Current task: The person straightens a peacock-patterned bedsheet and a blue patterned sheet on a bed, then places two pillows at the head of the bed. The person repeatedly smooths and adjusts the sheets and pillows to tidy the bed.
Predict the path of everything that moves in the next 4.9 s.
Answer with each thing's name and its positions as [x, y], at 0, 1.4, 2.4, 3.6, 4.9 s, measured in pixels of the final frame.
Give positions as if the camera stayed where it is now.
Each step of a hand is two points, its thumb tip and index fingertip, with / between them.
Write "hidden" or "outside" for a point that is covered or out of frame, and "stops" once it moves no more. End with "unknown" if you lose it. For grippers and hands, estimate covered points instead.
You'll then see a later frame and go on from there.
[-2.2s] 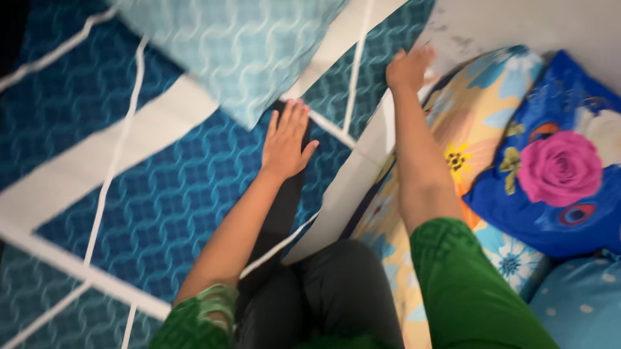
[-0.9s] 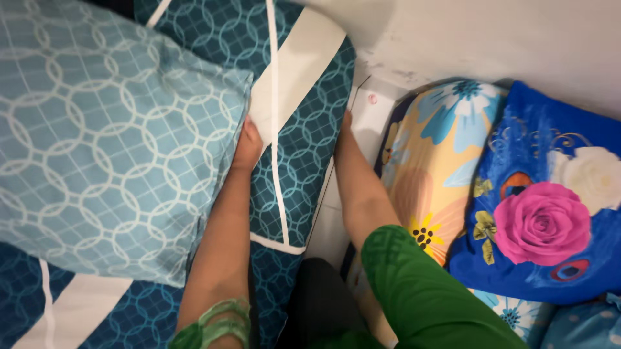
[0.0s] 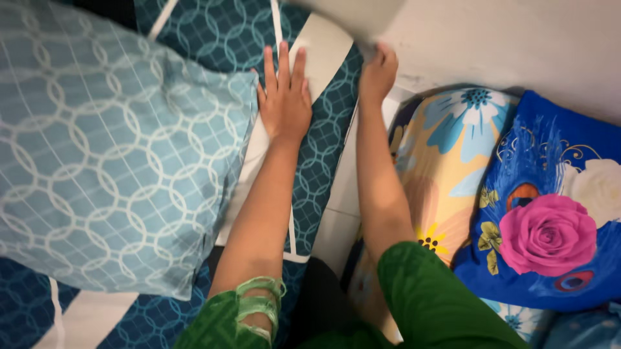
light blue circle-patterned pillow: [112, 160] [134, 150] [64, 188] stops
left hand: [303, 77]/[300, 41] [229, 242]/[246, 244] [113, 337]/[68, 333] [122, 325]/[90, 312] outside
right hand: [372, 52]/[373, 45] [244, 117]/[272, 87] [70, 298]/[26, 288] [141, 293]/[108, 275] outside

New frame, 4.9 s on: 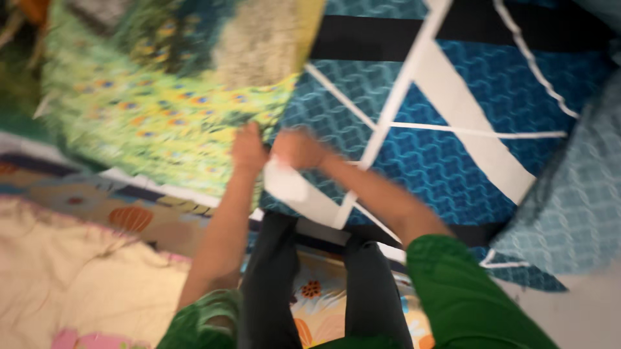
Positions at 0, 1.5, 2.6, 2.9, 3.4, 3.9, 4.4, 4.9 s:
peacock-patterned sheet: [165, 82] outside stops
left hand: [264, 149]/[254, 129] [104, 125]/[72, 116] [108, 267]/[80, 170] outside outside outside outside outside
right hand: [280, 162]/[280, 157] [123, 42]/[120, 8] [99, 211]/[50, 141] outside outside outside outside outside

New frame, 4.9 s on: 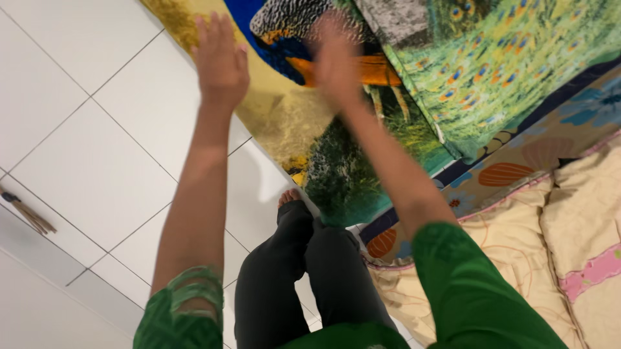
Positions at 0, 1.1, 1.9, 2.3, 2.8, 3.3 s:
peacock-patterned sheet: [388, 58] [388, 58] [391, 46] [381, 25] stops
left hand: [246, 47]/[229, 16] [390, 217]/[399, 199] [456, 145]/[464, 136] [464, 137]/[480, 99] [403, 192]/[438, 172] [435, 257]/[475, 230]
right hand: [326, 47]/[325, 24] [417, 55]/[440, 33] [456, 165]/[464, 165] [501, 64]/[536, 45] [433, 160]/[431, 161] [507, 213]/[556, 198]

